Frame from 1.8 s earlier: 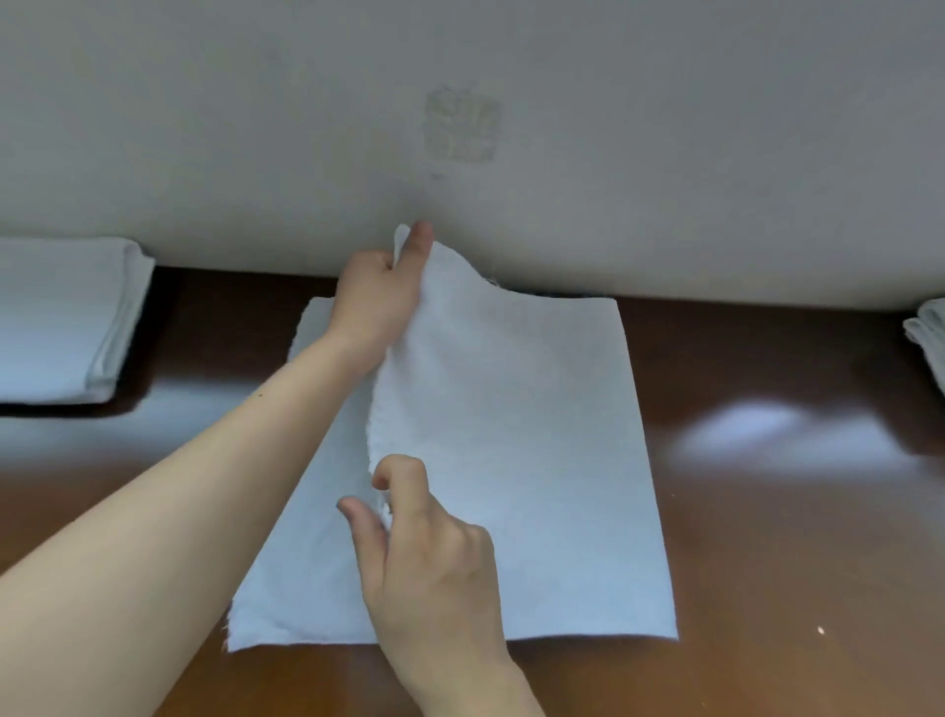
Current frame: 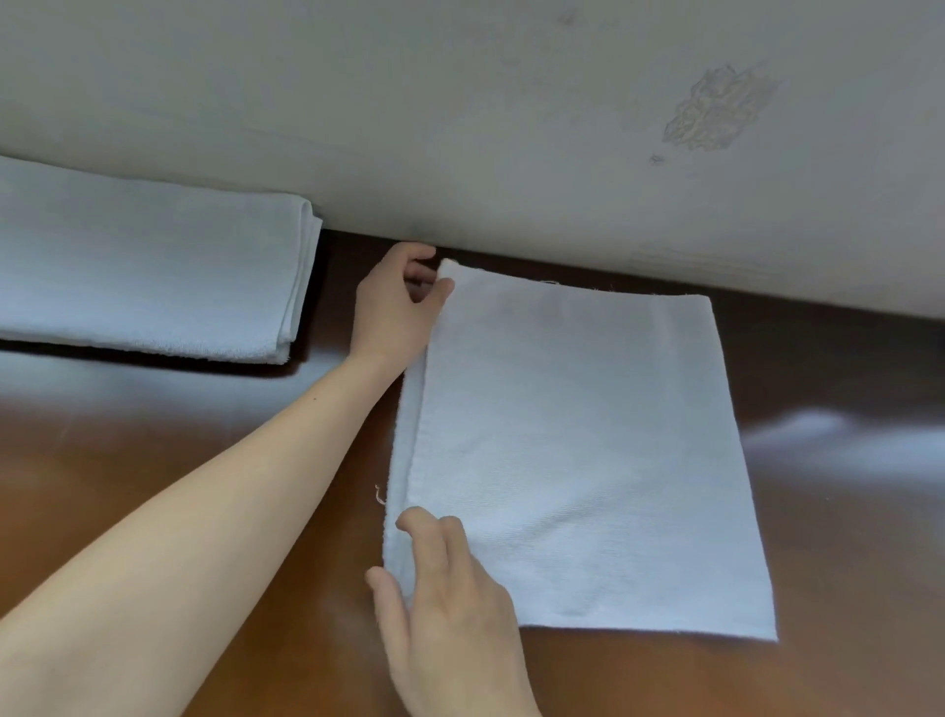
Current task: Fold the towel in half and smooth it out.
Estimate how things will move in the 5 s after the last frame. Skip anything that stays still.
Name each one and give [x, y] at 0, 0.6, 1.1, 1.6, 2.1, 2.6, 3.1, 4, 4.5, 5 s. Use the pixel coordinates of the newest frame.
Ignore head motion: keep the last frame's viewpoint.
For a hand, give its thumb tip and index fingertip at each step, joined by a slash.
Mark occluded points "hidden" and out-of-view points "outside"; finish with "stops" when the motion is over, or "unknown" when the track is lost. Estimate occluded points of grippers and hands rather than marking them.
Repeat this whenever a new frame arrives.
white towel: [579, 451] [564, 450] [563, 456] [570, 461] [575, 460] [550, 440] [534, 462] [542, 458] [530, 443] [530, 443]
left hand: [449, 279]/[433, 252] [454, 308]/[425, 284] [427, 373]/[390, 343] [439, 452]/[399, 438] [423, 555]/[419, 591] [407, 583]/[402, 603] [389, 596]/[385, 613] [374, 587]/[354, 574] [472, 324]/[457, 284] [492, 340]/[471, 279]
right hand: [354, 590]/[376, 540] [629, 396]/[637, 366] [465, 302]/[416, 289] [468, 308]/[434, 304] [461, 271]/[438, 263] [422, 272]/[413, 269] [391, 273]/[387, 274] [416, 270]/[415, 250] [524, 353]/[538, 299] [594, 326]/[606, 282]

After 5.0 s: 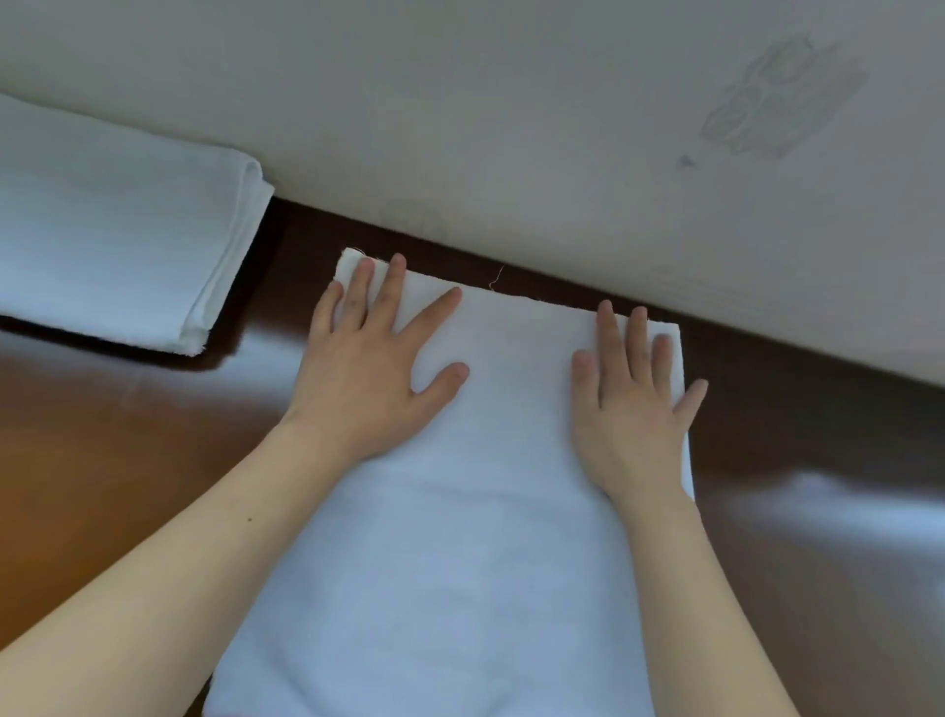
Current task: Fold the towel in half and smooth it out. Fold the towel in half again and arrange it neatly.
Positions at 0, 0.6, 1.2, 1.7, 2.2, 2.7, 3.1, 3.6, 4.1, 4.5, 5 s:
white towel: [472, 488] [472, 488] [496, 530] [594, 628] [607, 691] [589, 669] [621, 658] [617, 520] [528, 610] stops
left hand: [460, 360]/[446, 283] [473, 410]/[477, 348] [492, 549]/[476, 493] [574, 699]/[508, 566] outside/[540, 600] outside outside/[438, 702] [463, 334]/[457, 341] [582, 459]/[576, 399] [525, 437]/[504, 348] [439, 537]/[432, 451]
right hand: [586, 358]/[608, 307] [605, 373]/[636, 328] [566, 449]/[564, 385] [625, 629]/[721, 607] outside/[653, 614] outside outside [761, 420]/[741, 417] [600, 457]/[616, 389] [653, 454]/[684, 397] [622, 579]/[655, 508]

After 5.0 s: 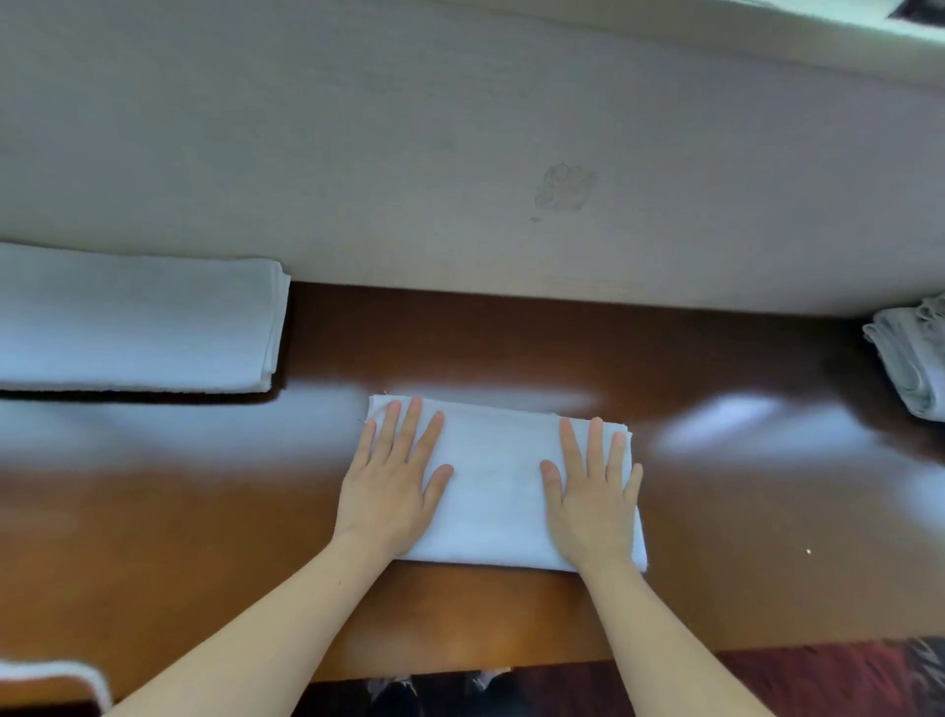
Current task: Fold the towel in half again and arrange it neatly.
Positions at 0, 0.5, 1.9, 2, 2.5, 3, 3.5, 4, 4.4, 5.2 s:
white towel: [499, 485] [499, 485] [499, 485] [499, 485] [500, 489] [404, 438] [87, 341] [108, 302] [109, 305] [92, 308]
left hand: [443, 465]/[427, 420] [445, 468]/[430, 411] [414, 445]/[413, 412] [395, 427]/[385, 403] [392, 414]/[371, 417] [232, 387]/[223, 391] outside outside outside outside
right hand: [553, 461]/[571, 422] [553, 470]/[573, 424] [565, 461]/[576, 418] [595, 454]/[609, 420] [597, 431]/[614, 429] [538, 374]/[546, 361] [263, 279]/[270, 254] [243, 248]/[272, 240] [258, 295]/[259, 324] [234, 308]/[243, 273]

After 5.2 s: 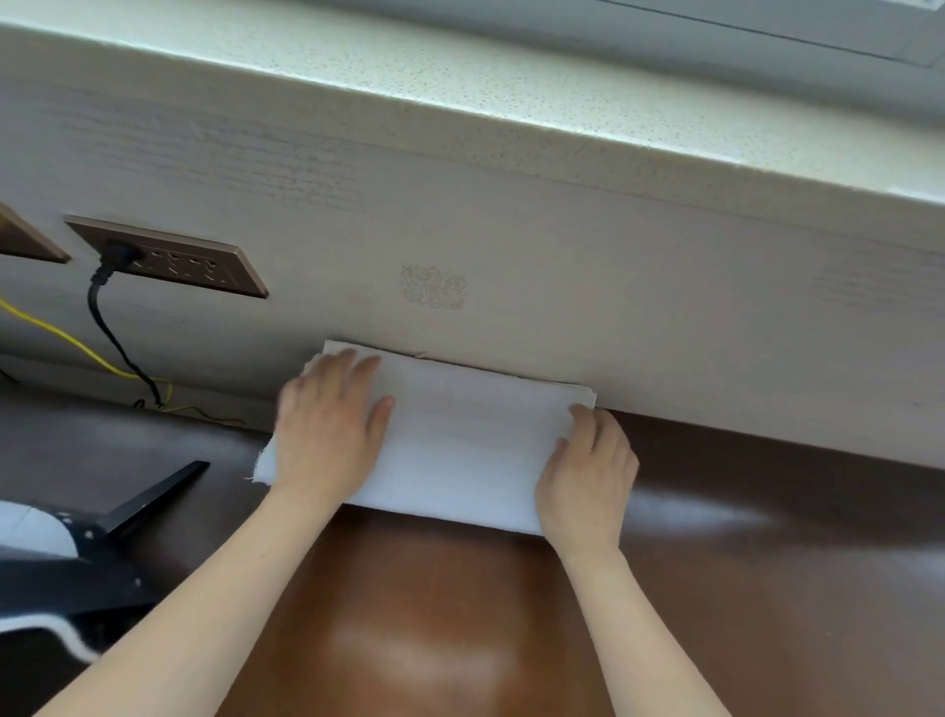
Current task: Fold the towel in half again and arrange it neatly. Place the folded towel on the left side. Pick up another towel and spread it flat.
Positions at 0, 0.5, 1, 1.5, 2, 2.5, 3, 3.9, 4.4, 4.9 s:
left hand: [379, 395]/[361, 361] [465, 433]/[459, 378] [530, 471]/[526, 405] outside unknown
right hand: [568, 451]/[581, 416] [509, 436]/[532, 389] [574, 463]/[596, 416] outside unknown

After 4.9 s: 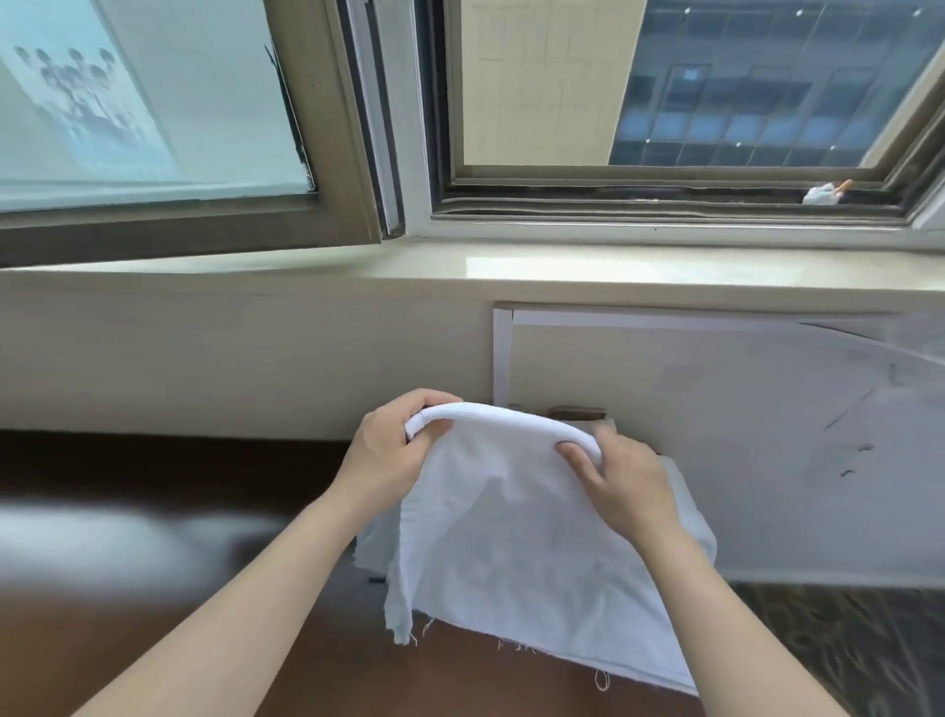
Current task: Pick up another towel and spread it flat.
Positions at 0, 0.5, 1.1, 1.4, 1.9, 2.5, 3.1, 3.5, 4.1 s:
white towel with frayed edges: [524, 540] [323, 619] outside outside outside [9, 591] [36, 590] [40, 585] [41, 566]
left hand: [444, 418]/[463, 411] [197, 450]/[203, 440] outside outside outside outside [19, 553]/[67, 514] [63, 551]/[111, 509] [175, 504]/[213, 467]
right hand: [566, 440]/[601, 466] [420, 467]/[464, 534] outside outside outside/[46, 474] [5, 486]/[72, 473] [134, 510]/[150, 526] [174, 521]/[185, 530] [237, 470]/[247, 470]

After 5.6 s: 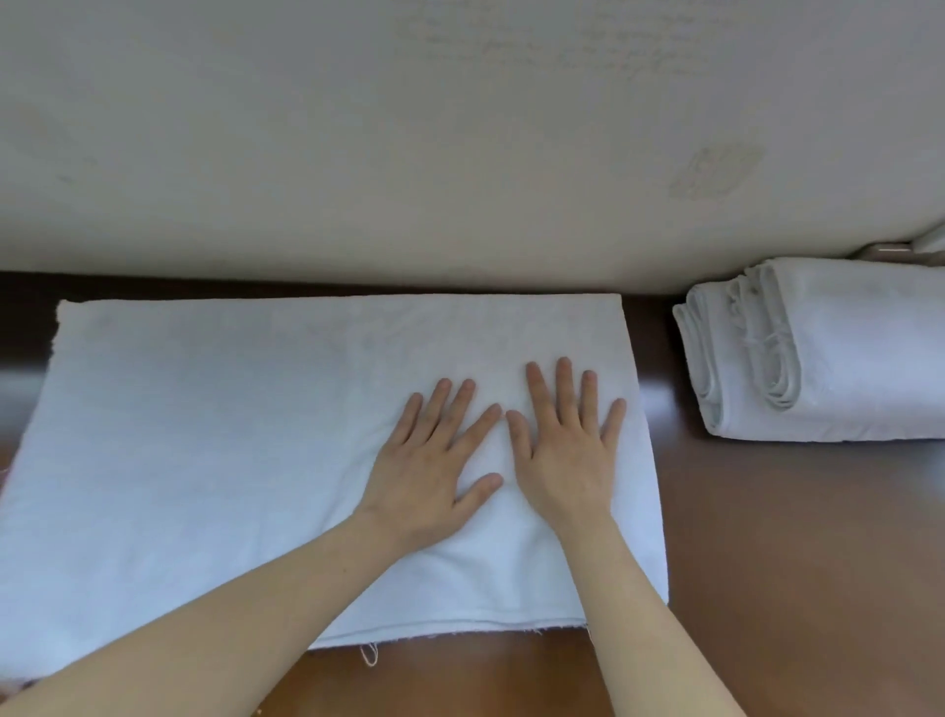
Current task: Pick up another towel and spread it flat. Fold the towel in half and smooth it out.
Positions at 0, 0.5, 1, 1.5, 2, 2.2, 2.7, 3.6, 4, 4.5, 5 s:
white towel with frayed edges: [347, 466] [347, 466] [347, 466] [347, 466] [347, 466] [347, 466] [347, 466] [347, 466] [347, 466] [347, 466] [415, 443]
left hand: [494, 470]/[487, 406] [431, 505]/[433, 434] [427, 515]/[425, 435] [426, 511]/[425, 432] [405, 512]/[420, 440] [323, 519]/[343, 448] [141, 521]/[138, 448] [141, 496]/[126, 427] [340, 452]/[337, 396] [586, 407]/[596, 362] [664, 390]/[619, 392]
right hand: [518, 412]/[540, 366] [513, 486]/[546, 433] [599, 512]/[645, 471] [584, 536]/[630, 503] [456, 518]/[506, 469] [369, 524]/[402, 465] [232, 532]/[260, 467] [341, 489]/[378, 427] [448, 453]/[477, 397] [619, 444]/[665, 442] [630, 462]/[628, 497]

